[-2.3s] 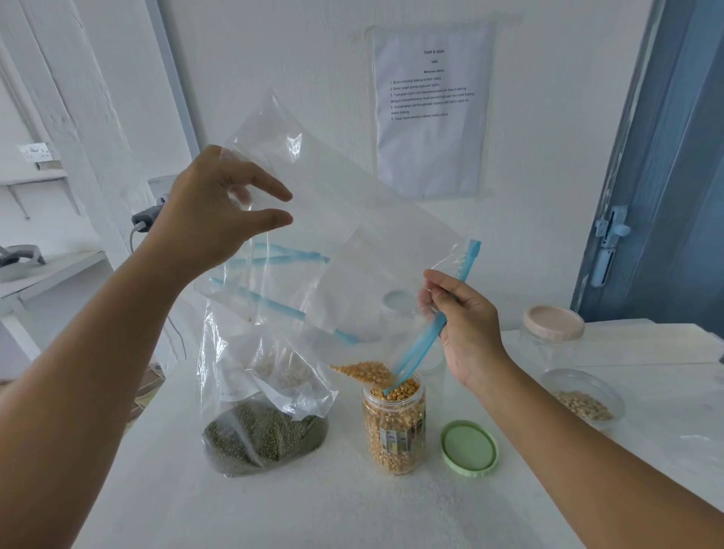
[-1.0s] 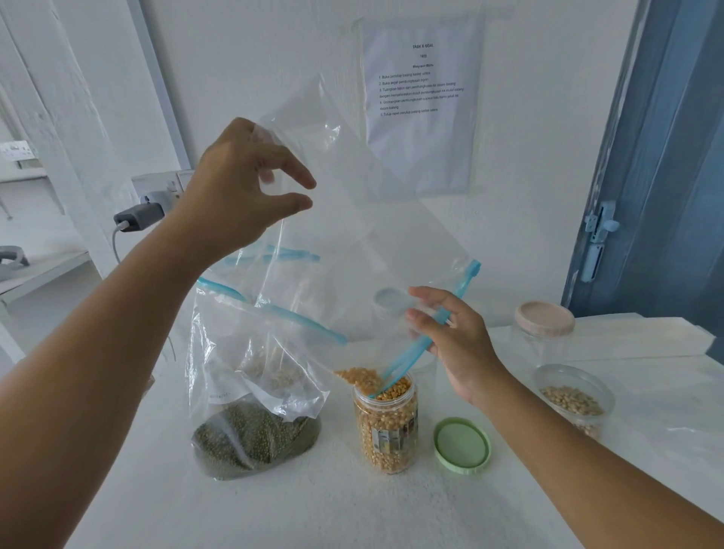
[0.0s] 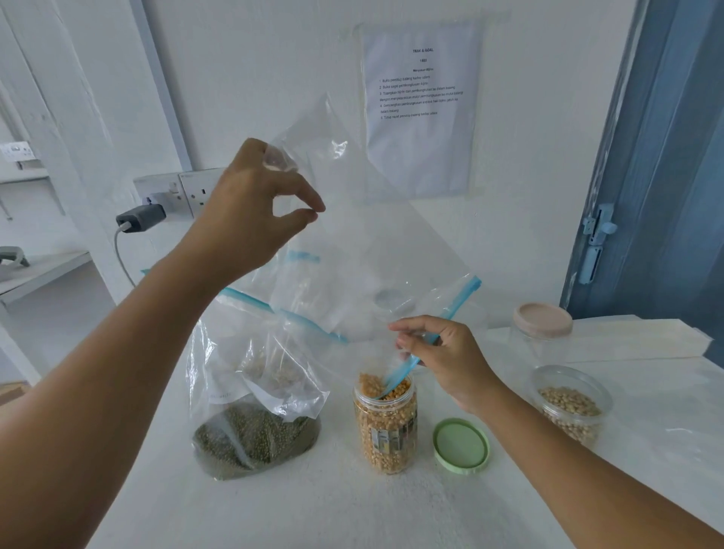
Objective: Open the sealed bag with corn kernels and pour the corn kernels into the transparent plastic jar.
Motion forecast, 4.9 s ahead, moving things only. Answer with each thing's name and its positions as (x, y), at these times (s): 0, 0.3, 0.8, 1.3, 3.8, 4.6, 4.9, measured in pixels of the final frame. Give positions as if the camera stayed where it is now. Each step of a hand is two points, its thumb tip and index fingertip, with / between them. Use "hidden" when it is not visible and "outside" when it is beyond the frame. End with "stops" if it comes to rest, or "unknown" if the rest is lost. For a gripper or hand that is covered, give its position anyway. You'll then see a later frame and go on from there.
clear zip bag with blue seal: (356, 251) (349, 260) (346, 259) (351, 251) (402, 333) (369, 255) (373, 251)
left hand: (315, 214)/(321, 202) (291, 246)/(301, 229) (347, 371)/(353, 352) (361, 354)/(368, 350) (353, 336)/(339, 302) (299, 265)/(307, 248) (291, 248)/(296, 228)
right hand: (400, 338)/(392, 325) (401, 339)/(389, 326) (404, 339)/(394, 326) (403, 327)/(397, 313) (409, 335)/(408, 332) (418, 329)/(407, 324) (419, 328)/(408, 323)

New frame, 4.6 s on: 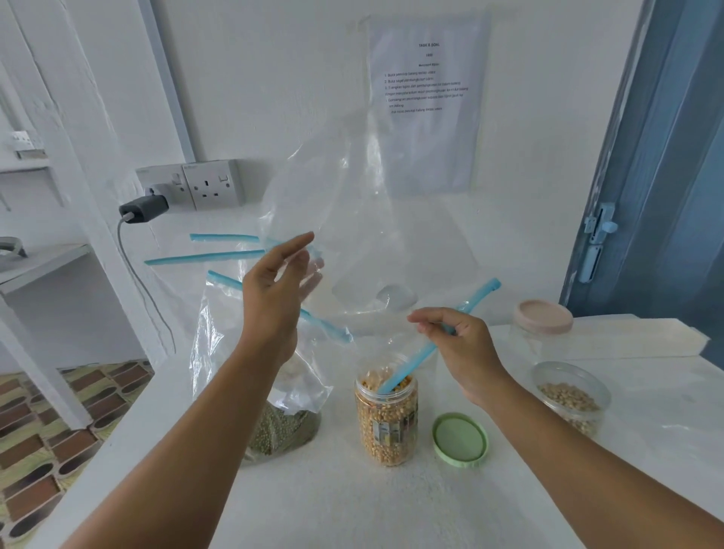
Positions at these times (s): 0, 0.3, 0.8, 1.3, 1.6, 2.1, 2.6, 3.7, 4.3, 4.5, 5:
clear zip bag with blue seal: (373, 249) (377, 244) (377, 241) (375, 228) (368, 251) (368, 262) (372, 266) (376, 275) (371, 270) (379, 281) (376, 295)
left hand: (303, 258)/(312, 240) (296, 240)/(301, 220) (296, 242)/(297, 224) (302, 232)/(298, 216) (305, 242)/(303, 226) (327, 304)/(330, 268) (365, 317)/(353, 252) (379, 336)/(344, 249) (395, 325)/(364, 250) (386, 346)/(354, 259) (367, 319)/(314, 244)
right hand: (420, 323)/(409, 318) (421, 322)/(410, 317) (416, 318)/(409, 311) (407, 320)/(408, 311) (397, 348)/(395, 341) (403, 336)/(397, 332) (401, 336)/(401, 328) (400, 339)/(401, 322) (399, 342)/(403, 320) (405, 338)/(409, 319) (409, 348)/(399, 328)

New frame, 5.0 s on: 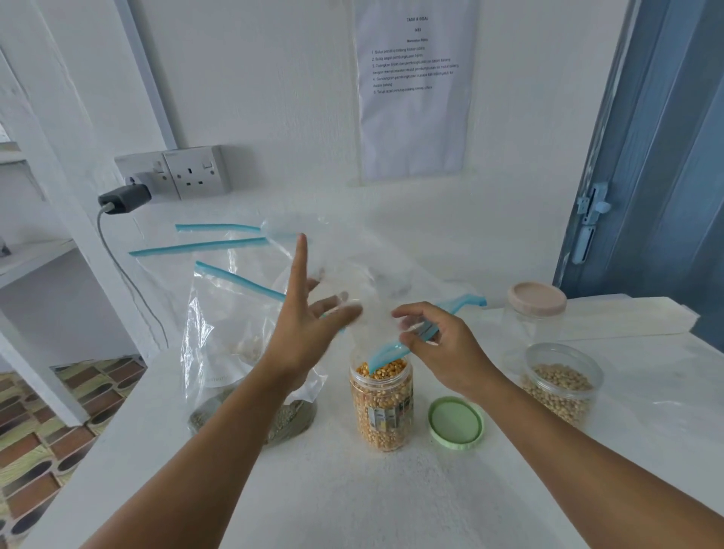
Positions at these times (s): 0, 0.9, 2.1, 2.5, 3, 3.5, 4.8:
clear zip bag with blue seal: (368, 281) (365, 232) (369, 251) (370, 248) (376, 258) (371, 258) (453, 291)
left hand: (359, 306)/(303, 230) (308, 230)/(301, 204) (308, 234)/(306, 212) (312, 235)/(310, 214) (317, 230)/(312, 213) (319, 238)/(311, 216) (431, 182)/(419, 205)
right hand: (403, 334)/(393, 314) (395, 333)/(387, 306) (399, 325)/(393, 314) (400, 328)/(394, 319) (401, 327)/(394, 318) (397, 328)/(393, 318) (544, 222)/(536, 211)

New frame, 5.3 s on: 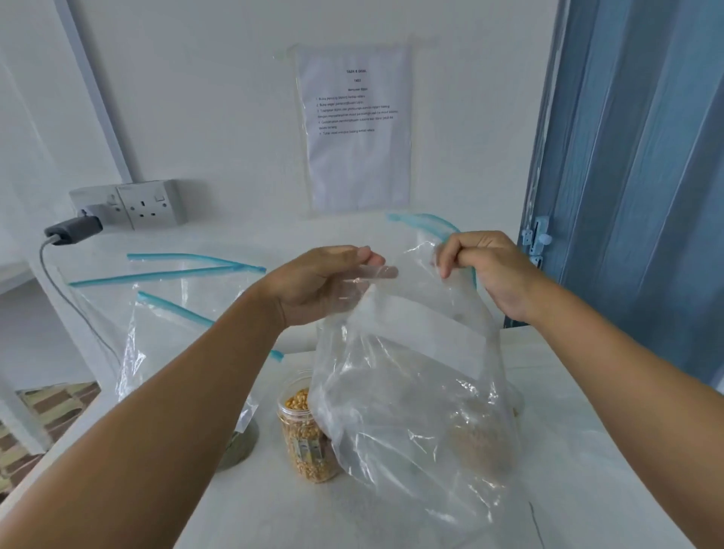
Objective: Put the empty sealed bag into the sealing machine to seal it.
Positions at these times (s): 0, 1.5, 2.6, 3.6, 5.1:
clear zip bag with blue seal: (413, 374) (589, 337) (614, 447) (601, 436) (599, 406)
long white box: (520, 345) (520, 345) (530, 347) (527, 347) (503, 359)
left hand: (370, 259)/(381, 270) (526, 249)/(526, 236) (532, 352)/(539, 330) (527, 338)/(539, 323) (586, 380)/(551, 367)
right hand: (452, 269)/(444, 274) (638, 263)/(611, 249) (599, 393)/(580, 377) (570, 383)/(566, 370) (575, 363)/(556, 322)

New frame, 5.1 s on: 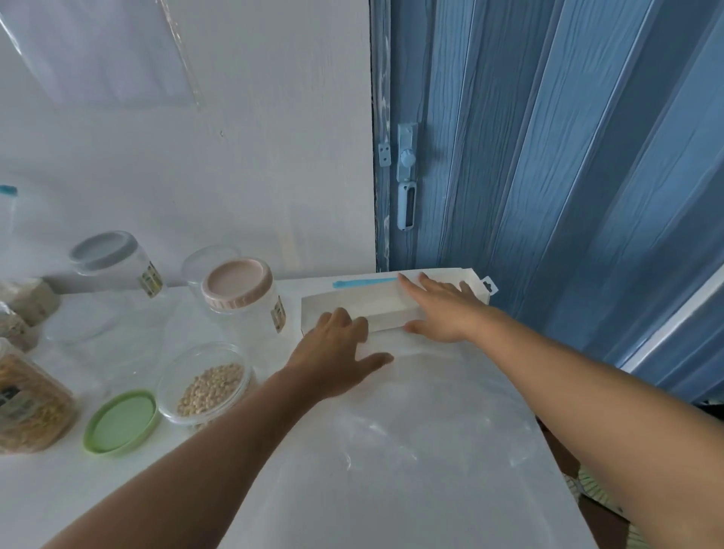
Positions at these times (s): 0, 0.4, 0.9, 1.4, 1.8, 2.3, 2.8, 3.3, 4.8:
clear zip bag with blue seal: (419, 379) (417, 381) (416, 381) (420, 386) (418, 383) (423, 402) (421, 406) (409, 378) (410, 355)
long white box: (390, 304) (389, 305) (393, 313) (404, 320) (404, 320) (401, 334) (400, 335) (399, 330) (411, 383)
left hand: (389, 353)/(366, 331) (395, 384)/(358, 337) (394, 386)/(358, 335) (365, 287)/(362, 277) (369, 299)/(374, 302) (380, 298)/(368, 307) (374, 308)/(369, 308) (370, 291)/(370, 282) (389, 339)/(382, 300)
right hand: (405, 326)/(401, 274) (395, 327)/(397, 265) (403, 329)/(406, 297) (406, 332)/(407, 302) (405, 330)/(406, 301) (409, 343)/(406, 314) (410, 345)/(405, 311) (410, 341)/(408, 307) (440, 390)/(422, 369)

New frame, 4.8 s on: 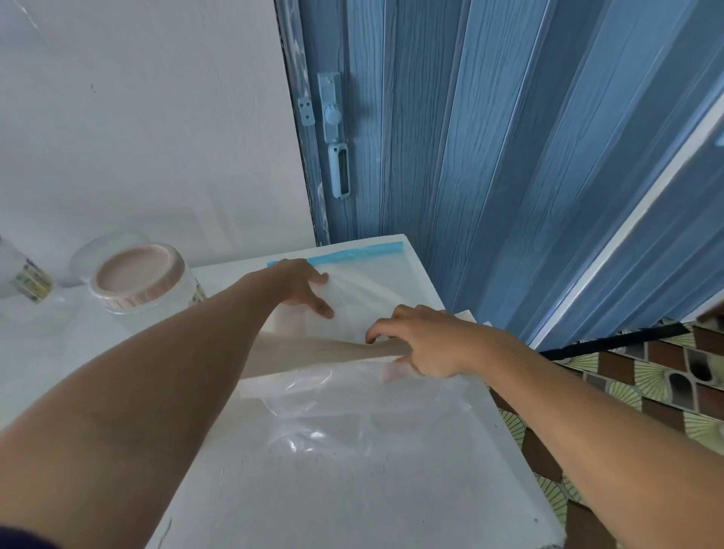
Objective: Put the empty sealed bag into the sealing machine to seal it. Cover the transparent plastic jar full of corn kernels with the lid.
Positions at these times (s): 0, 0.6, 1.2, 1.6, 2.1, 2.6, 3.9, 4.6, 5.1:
clear zip bag with blue seal: (356, 328) (355, 326) (354, 325) (355, 324) (356, 330) (356, 328) (365, 345) stops
long white box: (356, 359) (359, 362) (356, 366) (358, 400) (356, 411) (344, 409) (342, 283) (364, 278) (364, 278)
left hand: (333, 315)/(323, 274) (332, 314)/(324, 274) (332, 312)/(322, 275) (332, 310)/(322, 273) (332, 309)/(322, 275) (334, 309)/(322, 274) (353, 410)/(329, 345) (96, 354)/(112, 347) outside
right hand: (387, 361)/(367, 342) (389, 386)/(356, 308) (371, 384)/(378, 390) (374, 424)/(397, 421) (372, 431)/(407, 424) (354, 423)/(348, 409) (335, 296)/(336, 292) (204, 299)/(189, 290) outside

